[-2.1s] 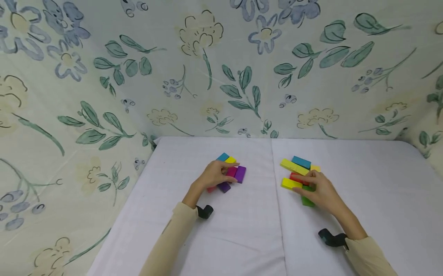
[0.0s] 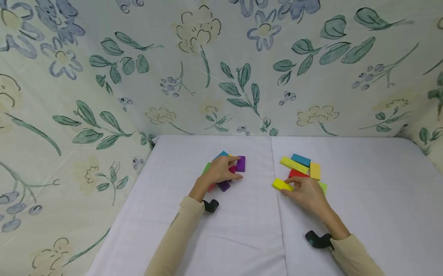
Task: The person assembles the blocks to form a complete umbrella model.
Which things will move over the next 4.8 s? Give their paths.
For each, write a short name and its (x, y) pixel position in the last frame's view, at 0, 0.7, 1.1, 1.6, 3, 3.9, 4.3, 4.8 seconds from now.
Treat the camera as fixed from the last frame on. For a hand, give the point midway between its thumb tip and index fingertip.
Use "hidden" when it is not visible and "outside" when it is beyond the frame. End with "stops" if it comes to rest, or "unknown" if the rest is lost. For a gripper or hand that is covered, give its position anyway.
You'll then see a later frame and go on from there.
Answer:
purple rectangular block: (241, 164) (241, 163) (242, 164) (241, 164) (242, 164) (244, 166) (254, 169) (252, 170)
short yellow block: (282, 186) (283, 187) (283, 187) (283, 187) (260, 188) (253, 190) stops
left hand: (246, 168) (245, 163) (245, 164) (245, 164) (245, 164) (248, 166) (258, 170) (257, 170)
right hand: (289, 188) (290, 189) (288, 189) (287, 190) (263, 190) (256, 193) stops

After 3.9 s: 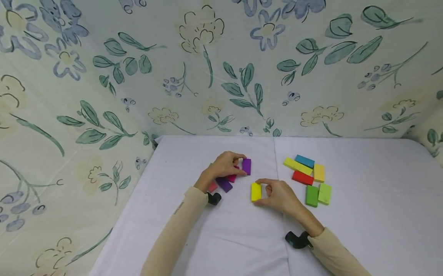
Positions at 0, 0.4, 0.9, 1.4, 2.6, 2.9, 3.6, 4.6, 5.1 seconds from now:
purple rectangular block: (246, 166) (256, 170) stops
green rectangular block: (311, 195) (311, 195) (311, 195) (311, 195) (311, 195) (311, 195) (311, 195) (303, 195) (274, 201)
left hand: (251, 167) (261, 171) (259, 171) (258, 170) (259, 171) (258, 177) (258, 184) stops
right hand: (258, 194) (259, 192) (259, 192) (259, 193) (259, 193) (262, 191) (298, 188) (311, 198) (281, 204)

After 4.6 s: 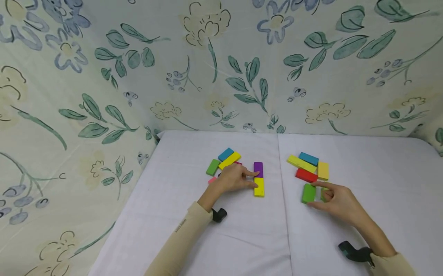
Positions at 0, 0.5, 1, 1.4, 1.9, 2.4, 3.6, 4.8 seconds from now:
green rectangular block: (309, 193) (280, 199) (259, 206) (258, 205) (259, 206) (259, 207) (259, 209) (259, 211)
left hand: (262, 180) (262, 180) (261, 180) (262, 180) (262, 181) (262, 181) (263, 190) (264, 191)
right hand: (315, 196) (285, 202) (264, 208) (261, 209) (260, 208) (263, 206) (327, 171) (312, 167)

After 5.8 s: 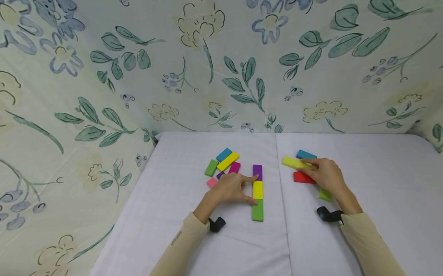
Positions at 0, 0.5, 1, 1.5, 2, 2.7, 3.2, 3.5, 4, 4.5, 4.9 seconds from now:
long pale yellow block: (296, 163) (290, 164) (274, 165) (272, 166) (272, 166) (272, 166) (269, 165) (273, 164) stops
left hand: (262, 191) (262, 193) (263, 196) (264, 197) (264, 196) (264, 197) (263, 196) (263, 197) (263, 197) (261, 189) (234, 160)
right hand: (305, 166) (299, 166) (282, 166) (279, 168) (278, 167) (280, 167) (268, 166) (264, 169) stops

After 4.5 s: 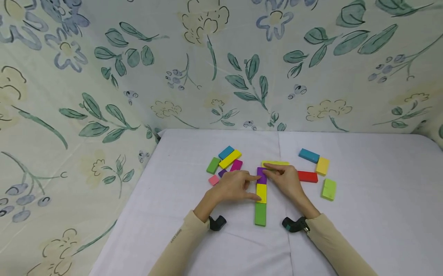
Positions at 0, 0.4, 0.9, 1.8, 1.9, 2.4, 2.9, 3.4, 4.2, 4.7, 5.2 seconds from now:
long bright yellow block: (230, 159) (231, 158) (230, 158) (241, 156) (245, 158) (251, 164) (248, 165) (240, 163) (246, 161) stops
left hand: (263, 187) (236, 158) (233, 161) (242, 160) (246, 161) (252, 166) (250, 167) (242, 165) (247, 161) stops

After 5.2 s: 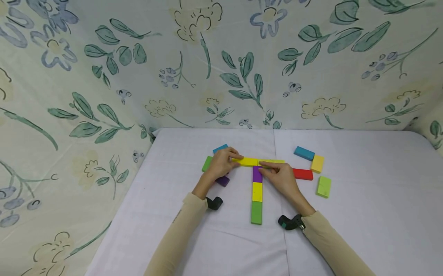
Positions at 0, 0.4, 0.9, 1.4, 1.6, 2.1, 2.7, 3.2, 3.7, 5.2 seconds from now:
left hand: (245, 161) (245, 161) (245, 161) (252, 161) (258, 164) (260, 168) stops

